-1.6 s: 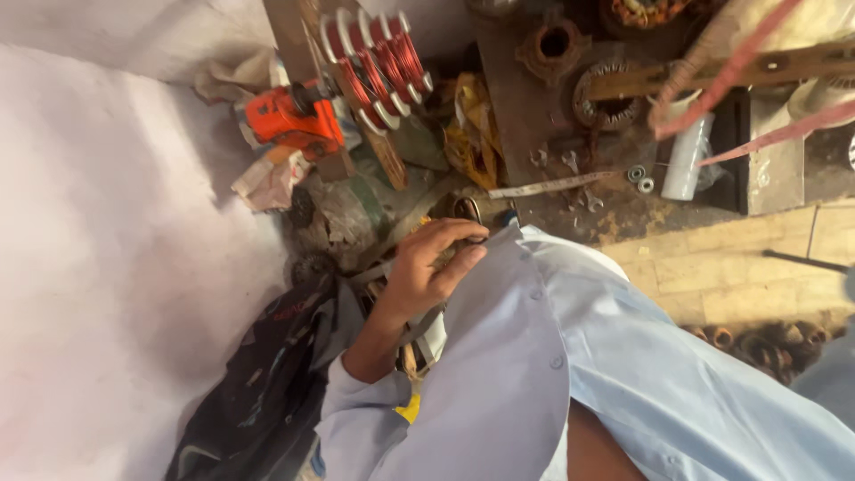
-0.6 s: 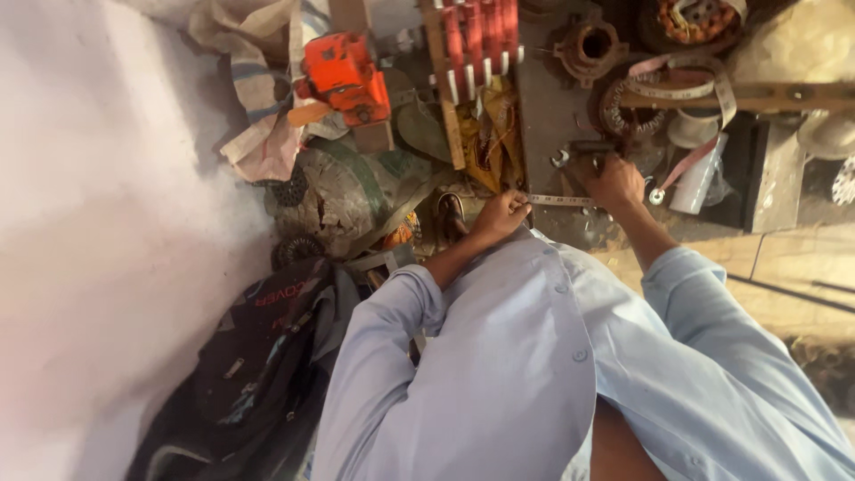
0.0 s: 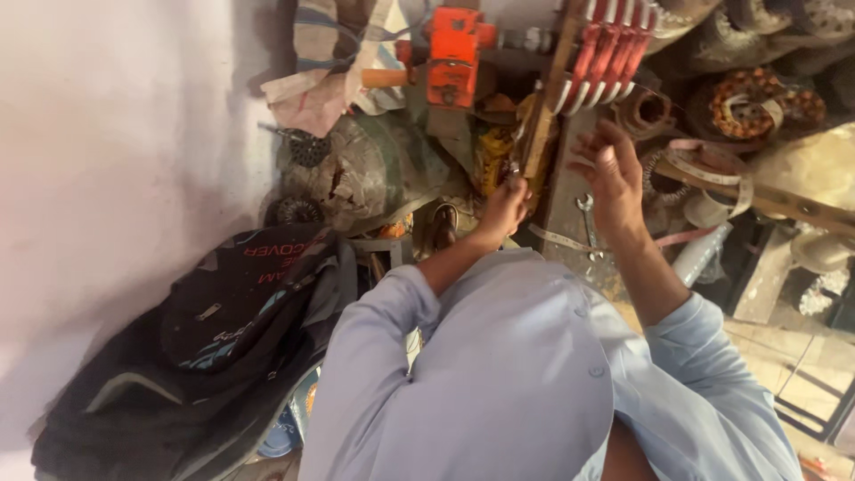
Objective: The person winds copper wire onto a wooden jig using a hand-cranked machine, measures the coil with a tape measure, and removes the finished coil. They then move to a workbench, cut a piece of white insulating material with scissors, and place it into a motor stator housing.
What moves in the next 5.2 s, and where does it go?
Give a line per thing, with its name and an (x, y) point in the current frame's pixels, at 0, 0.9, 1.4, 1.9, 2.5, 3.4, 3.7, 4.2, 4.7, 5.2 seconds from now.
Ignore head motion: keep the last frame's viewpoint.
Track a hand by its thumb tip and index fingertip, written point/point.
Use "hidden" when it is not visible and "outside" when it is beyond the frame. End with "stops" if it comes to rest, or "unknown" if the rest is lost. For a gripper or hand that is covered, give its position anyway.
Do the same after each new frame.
wooden winding jig with stepped formers: (558, 64) (558, 59) (552, 52) (559, 47) (564, 41) (568, 62) (551, 72) (554, 48) (555, 36) (554, 33)
small steel wrench: (514, 174) (515, 81) (511, 81) (530, 84) (530, 120) (508, 140) (555, 217) (591, 225) stops
left hand: (523, 175)/(531, 194) (536, 99)/(545, 104) (541, 91)/(540, 89) (538, 97)/(534, 100) (525, 124)/(527, 150) (512, 143)/(507, 177) (566, 210)/(566, 207) (505, 102)/(509, 85) (530, 70)/(525, 73) (542, 79)/(526, 76)
right hand: (599, 149)/(596, 119) (574, 134)/(553, 122) (554, 137)/(570, 91) (541, 145)/(593, 72) (531, 153)/(596, 66) (530, 149)/(601, 73) (533, 143)/(586, 74) stops

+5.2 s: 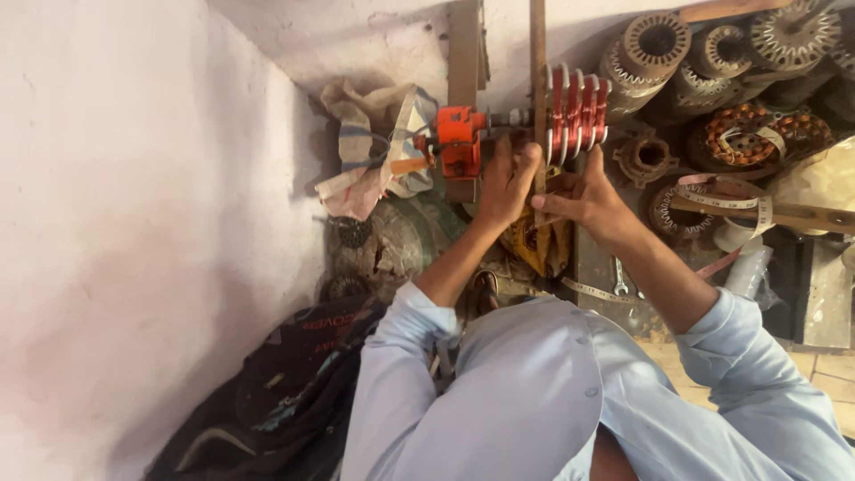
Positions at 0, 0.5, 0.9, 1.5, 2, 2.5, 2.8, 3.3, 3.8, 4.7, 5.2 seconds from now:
bundle of red copper wire coils: (577, 114) (578, 111) (587, 106) (583, 100) (594, 105) (574, 98) (575, 96) (596, 103) (619, 96) (624, 212) (729, 290)
wooden winding jig with stepped formers: (540, 114) (532, 107) (530, 105) (532, 102) (533, 103) (526, 69) (513, 64) (535, 93) (534, 96) (530, 113) (530, 113)
left hand: (537, 148)/(526, 148) (551, 142)/(537, 133) (551, 139)/(536, 133) (550, 137)/(537, 131) (556, 147)/(515, 133) (573, 118)/(540, 98) (556, 112)/(526, 94) (577, 118)/(565, 95) (574, 111)/(563, 98) (578, 200)/(615, 211) (666, 245)/(711, 276)
right hand: (541, 200)/(572, 142) (606, 126)/(596, 112) (606, 107)/(593, 101) (595, 107)/(583, 104) (593, 102)/(585, 99) (566, 105)/(562, 103) (547, 116)/(541, 114) (573, 125)/(566, 123) (603, 101)/(595, 98) (597, 249)/(606, 224) (711, 288)/(721, 226)

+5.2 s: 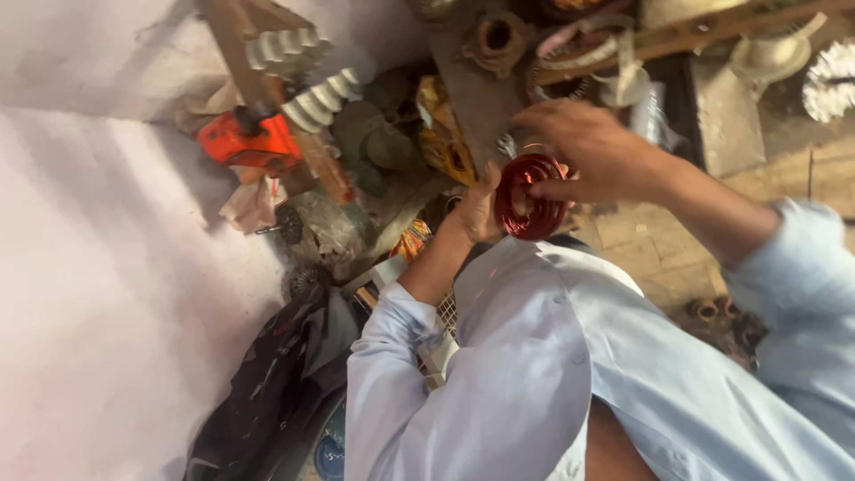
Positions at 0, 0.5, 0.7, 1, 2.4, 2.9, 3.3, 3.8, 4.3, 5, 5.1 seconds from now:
bundle of red copper wire coils: (530, 196) (562, 230) (574, 263) (594, 279) hidden hidden outside outside outside hidden hidden
left hand: (480, 164)/(555, 166) (528, 204)/(571, 215) (548, 260)/(577, 261) (593, 289)/(602, 280) outside outside (831, 241)/(811, 225) outside outside outside outside
right hand: (534, 190)/(520, 123) (591, 229)/(583, 203) (607, 268)/(597, 250) (626, 294)/(629, 272) outside outside outside outside outside unknown

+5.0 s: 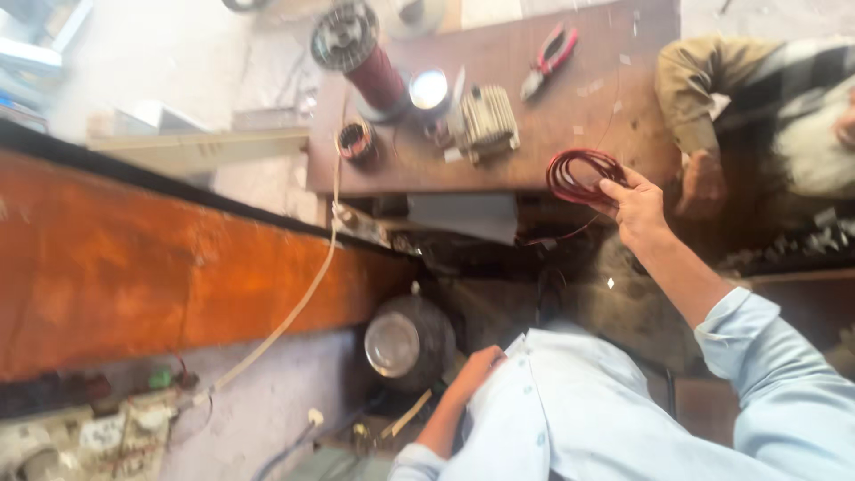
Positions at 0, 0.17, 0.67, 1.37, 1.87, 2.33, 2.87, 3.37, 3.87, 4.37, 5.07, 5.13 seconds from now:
bundle of red copper wire coils: (585, 179) (572, 132) (582, 143) (593, 143) (593, 143) (593, 143) (593, 143) (593, 143) (593, 143) (594, 135) (591, 148) (590, 147)
small steel bowl: (429, 90) (429, 90) (429, 90) (435, 87) (413, 86) (398, 70) (406, 73) stops
finned motor stator housing: (488, 122) (488, 122) (488, 122) (488, 122) (488, 122) (488, 122) (494, 124) (492, 121) (481, 85) (486, 114) stops
left hand: (506, 358)/(501, 356) (497, 337)/(491, 327) (477, 286)/(479, 286) (448, 107)/(437, 67) (426, 102)/(409, 66) (444, 89)/(422, 47) (484, 94)/(486, 107) (486, 96)/(488, 102) (441, 63)/(470, 64) (470, 99)/(473, 103) (549, 216)/(575, 204) (548, 209)/(573, 193)
right hand: (602, 182)/(602, 160) (589, 132)/(586, 115) (581, 106)/(580, 89) (599, 149)/(601, 145) (595, 149)/(598, 147) (588, 151)/(597, 145) (549, 132)/(558, 101) (553, 233)/(553, 207) (545, 161)/(549, 153) (586, 134)/(589, 133) (603, 141)/(609, 140) (606, 141)/(615, 140)

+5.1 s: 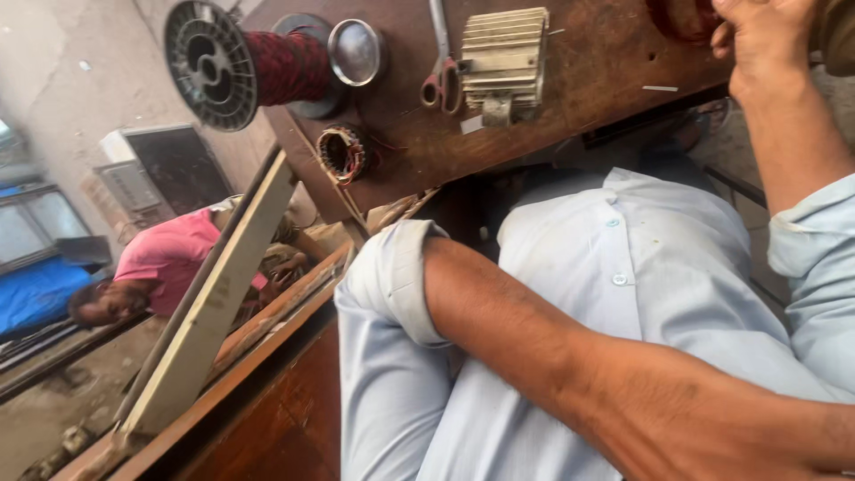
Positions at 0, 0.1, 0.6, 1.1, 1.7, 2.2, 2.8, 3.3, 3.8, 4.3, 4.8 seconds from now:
bundle of red copper wire coils: (684, 13) (683, 15) (681, 3) outside (690, 0) stops
small red copper wire loop: hidden hidden outside (707, 2) (629, 41) (617, 91) (621, 91) (610, 109) (603, 110) (597, 123) (614, 98)
left hand: (763, 450)/(810, 422) (752, 427)/(800, 402) (629, 94)/(629, 83) (691, 46)/(686, 17) (602, 43)/(614, 54) (589, 65)/(596, 88) (597, 79)/(603, 93) (580, 93)/(587, 109) (567, 98)/(570, 127) (581, 102)/(589, 124) (582, 91)/(601, 107)
right hand: (713, 7)/(725, 1) (720, 6)/(738, 0) (713, 7)/outside (708, 13)/outside (738, 31)/(748, 15) (721, 83)/(763, 40) (698, 198)/(685, 192) (640, 102)/(633, 81) (629, 102)/(626, 77) (605, 123)/(597, 105) (593, 162)/(593, 147)

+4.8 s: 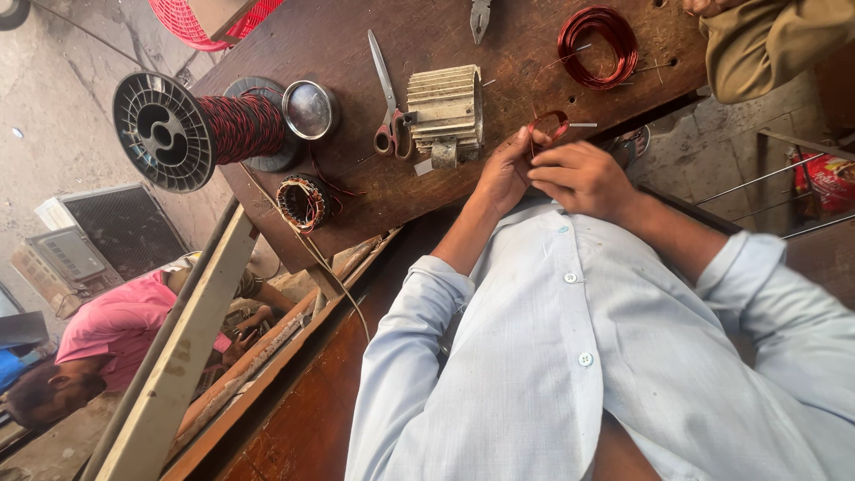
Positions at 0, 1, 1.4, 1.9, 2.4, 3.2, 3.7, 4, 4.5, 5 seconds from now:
small red copper wire loop: (548, 131) (541, 140) (535, 143) (546, 154) (553, 166) (542, 153) (526, 145) (522, 146) (523, 155) (523, 147)
left hand: (519, 126)/(538, 139) (510, 132)/(516, 153) (502, 130)/(513, 149) (535, 180)/(532, 146) (545, 189)/(535, 174) (532, 168)/(530, 183) (502, 142)/(504, 172) (500, 141)/(501, 173) (506, 144)/(509, 173) (506, 146)/(514, 169)
right hand: (537, 187)/(535, 175) (561, 127)/(557, 103) (554, 166)/(549, 144) (570, 159)/(567, 152) (577, 177)/(579, 160) (647, 67)/(636, 67) (549, 147)/(546, 144) (541, 161)/(533, 152) (536, 168)/(530, 158) (545, 158)/(531, 143)

